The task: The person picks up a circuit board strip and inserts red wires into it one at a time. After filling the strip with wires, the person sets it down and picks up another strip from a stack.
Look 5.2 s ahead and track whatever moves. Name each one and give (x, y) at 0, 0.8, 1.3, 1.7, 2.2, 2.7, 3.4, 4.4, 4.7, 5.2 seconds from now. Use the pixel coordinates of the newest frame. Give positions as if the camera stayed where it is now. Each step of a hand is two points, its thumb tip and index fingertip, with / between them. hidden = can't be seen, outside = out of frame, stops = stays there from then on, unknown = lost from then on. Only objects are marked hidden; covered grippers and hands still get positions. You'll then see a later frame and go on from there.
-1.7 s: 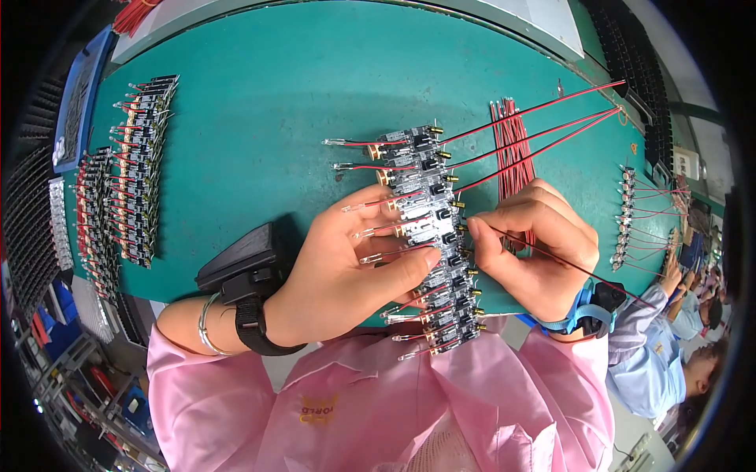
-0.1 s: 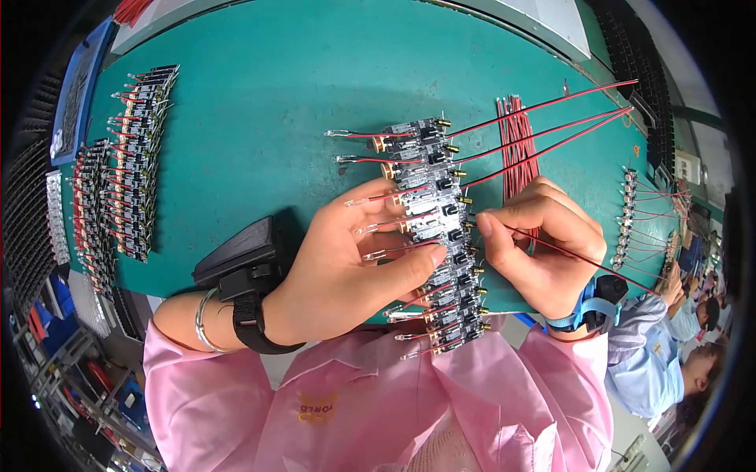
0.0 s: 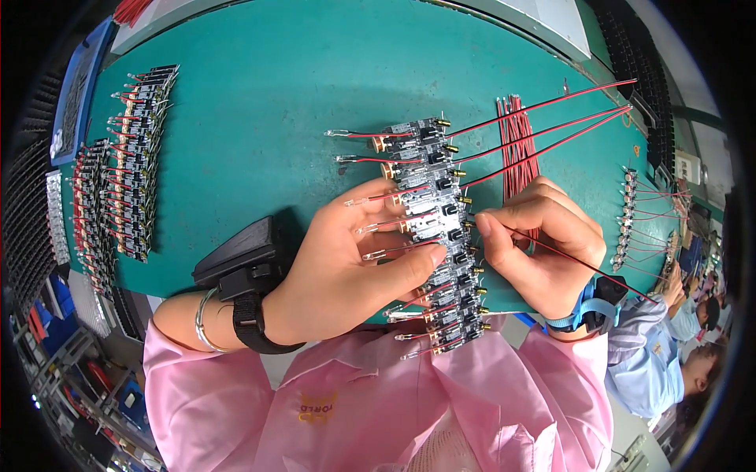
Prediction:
red wire: (572, 257) (566, 264) (564, 268) (562, 272) (559, 276) (565, 267) (568, 244) (543, 147) stops
red wire: hidden hidden hidden hidden hidden hidden hidden (548, 172) (540, 249) (576, 149)

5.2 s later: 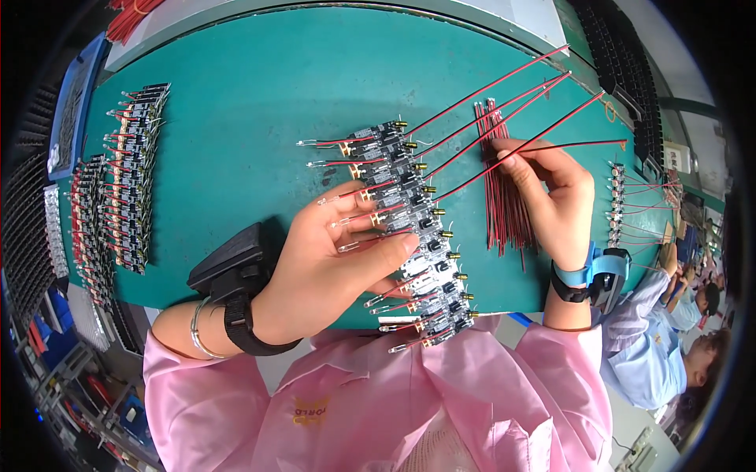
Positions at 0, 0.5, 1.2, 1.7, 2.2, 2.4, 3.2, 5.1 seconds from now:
red wire: (521, 146) (524, 147) (528, 152) (532, 157) (532, 156) (530, 157) (527, 160) (533, 157)
red wire: (555, 146) (550, 192) (547, 216) (553, 231) (550, 232) (547, 246) (541, 209) hidden
right hand: (507, 159)/(507, 150) (489, 210)/(489, 204) (479, 226)/(484, 218) (472, 231)/(481, 225) (467, 232)/(476, 226) (466, 232)/(477, 227) (463, 230)/(466, 222) (455, 199)/(445, 176)

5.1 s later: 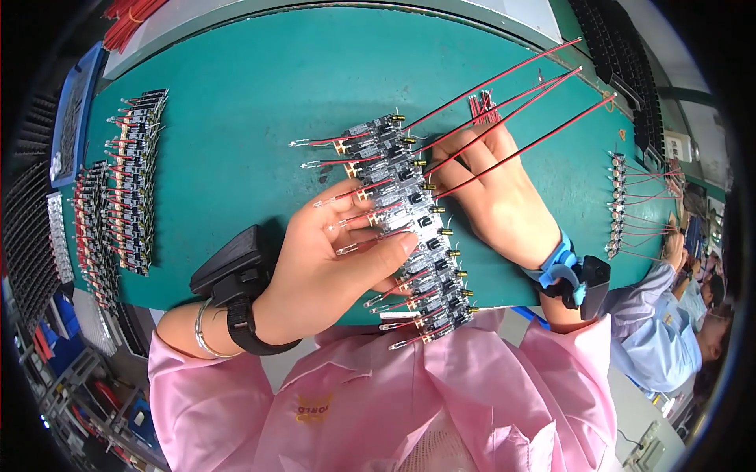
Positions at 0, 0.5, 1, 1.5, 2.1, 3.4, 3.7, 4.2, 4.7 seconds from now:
red wire: (527, 146) (525, 138) (529, 140) (519, 131) (522, 134) (519, 139) (522, 144) (520, 150) (505, 129)
red wire: hidden hidden (533, 200) (553, 189) (549, 199) (550, 251) (549, 223) (550, 233) (534, 180)
right hand: (453, 193)/(441, 170) (521, 196)/(506, 181) (537, 196)/(522, 164) (483, 205)/(477, 172) (475, 219)/(500, 189) (467, 226)/(496, 213) (465, 221)/(489, 207) (461, 223)/(481, 215) (530, 176)/(534, 157)

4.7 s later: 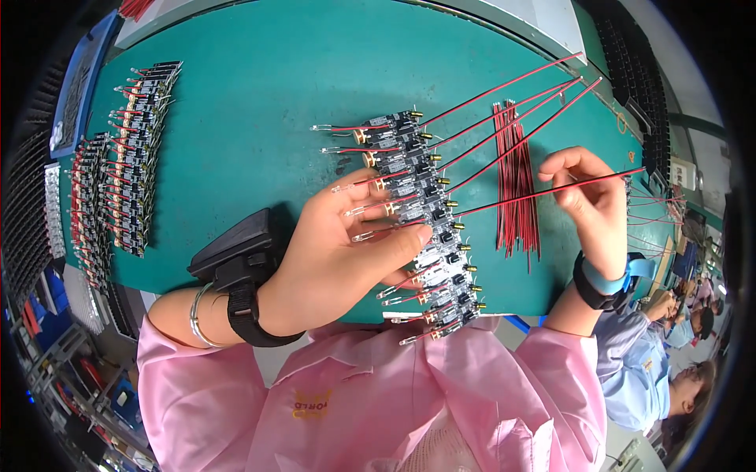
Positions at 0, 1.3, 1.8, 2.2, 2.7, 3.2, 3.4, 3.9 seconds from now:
red wire: (528, 137) (525, 131) (528, 136) (532, 136) (519, 118) stops
red wire: (552, 190) (547, 188) (549, 193) (552, 194) (549, 175) stops
red wire: hidden (577, 137) (598, 146) (602, 143) (572, 196) (559, 211) (556, 217) (562, 228)
right hand: (544, 185)/(549, 167) (580, 165)/(573, 124) (579, 139)/(563, 132) (563, 143)/(557, 140) (528, 205)/(529, 201) (482, 229)/(491, 223) (491, 226)/(501, 222) (494, 229)/(505, 220)

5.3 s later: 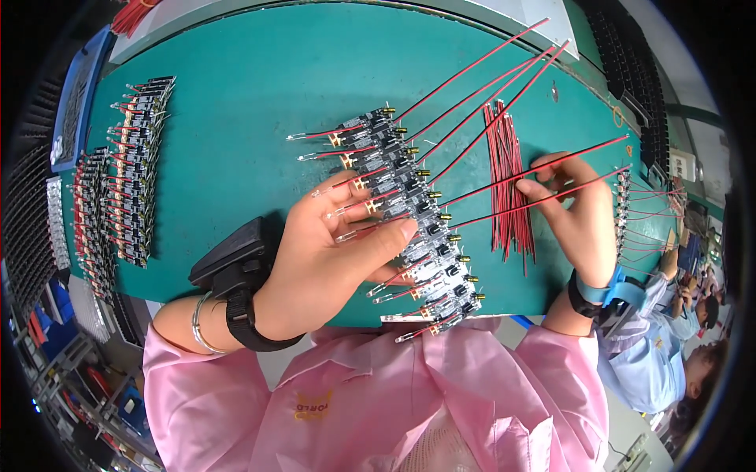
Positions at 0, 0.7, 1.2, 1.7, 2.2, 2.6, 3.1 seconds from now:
red wire: (504, 111) (500, 106) (492, 100) stops
red wire: (543, 199) (542, 194) (539, 184) stops
red wire: hidden (531, 191) (570, 169) (596, 139) (581, 183) (578, 187) (585, 166)
right hand: (534, 183)/(546, 172) (540, 192)/(543, 189) (581, 199)/(572, 178) (570, 154)/(572, 159) (554, 193)/(550, 200) (554, 198)/(551, 208) (558, 188)/(547, 188)

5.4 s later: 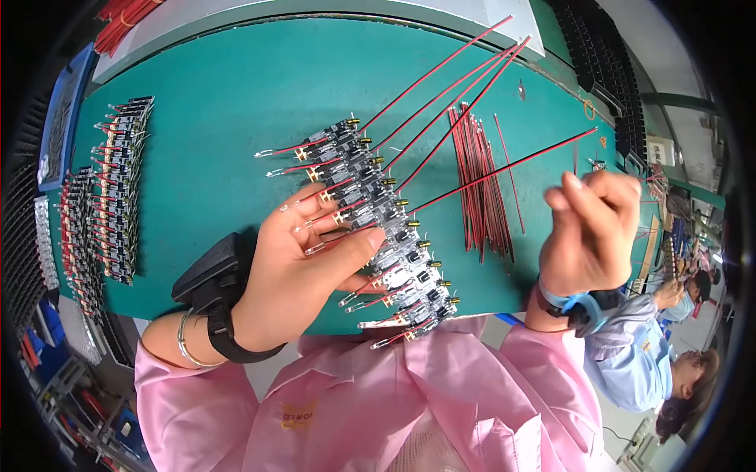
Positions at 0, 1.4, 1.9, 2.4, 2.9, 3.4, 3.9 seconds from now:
red wire: (467, 112) (474, 120) stops
red wire: (575, 171) (525, 209) (525, 212) (526, 210) (531, 215) (520, 254) (531, 281)
right hand: (538, 194)/(550, 180) (452, 240)/(462, 227) (447, 242)/(455, 230) (452, 245)/(457, 227) (452, 240)/(454, 224) (454, 239)/(458, 227) (448, 242)/(458, 236)

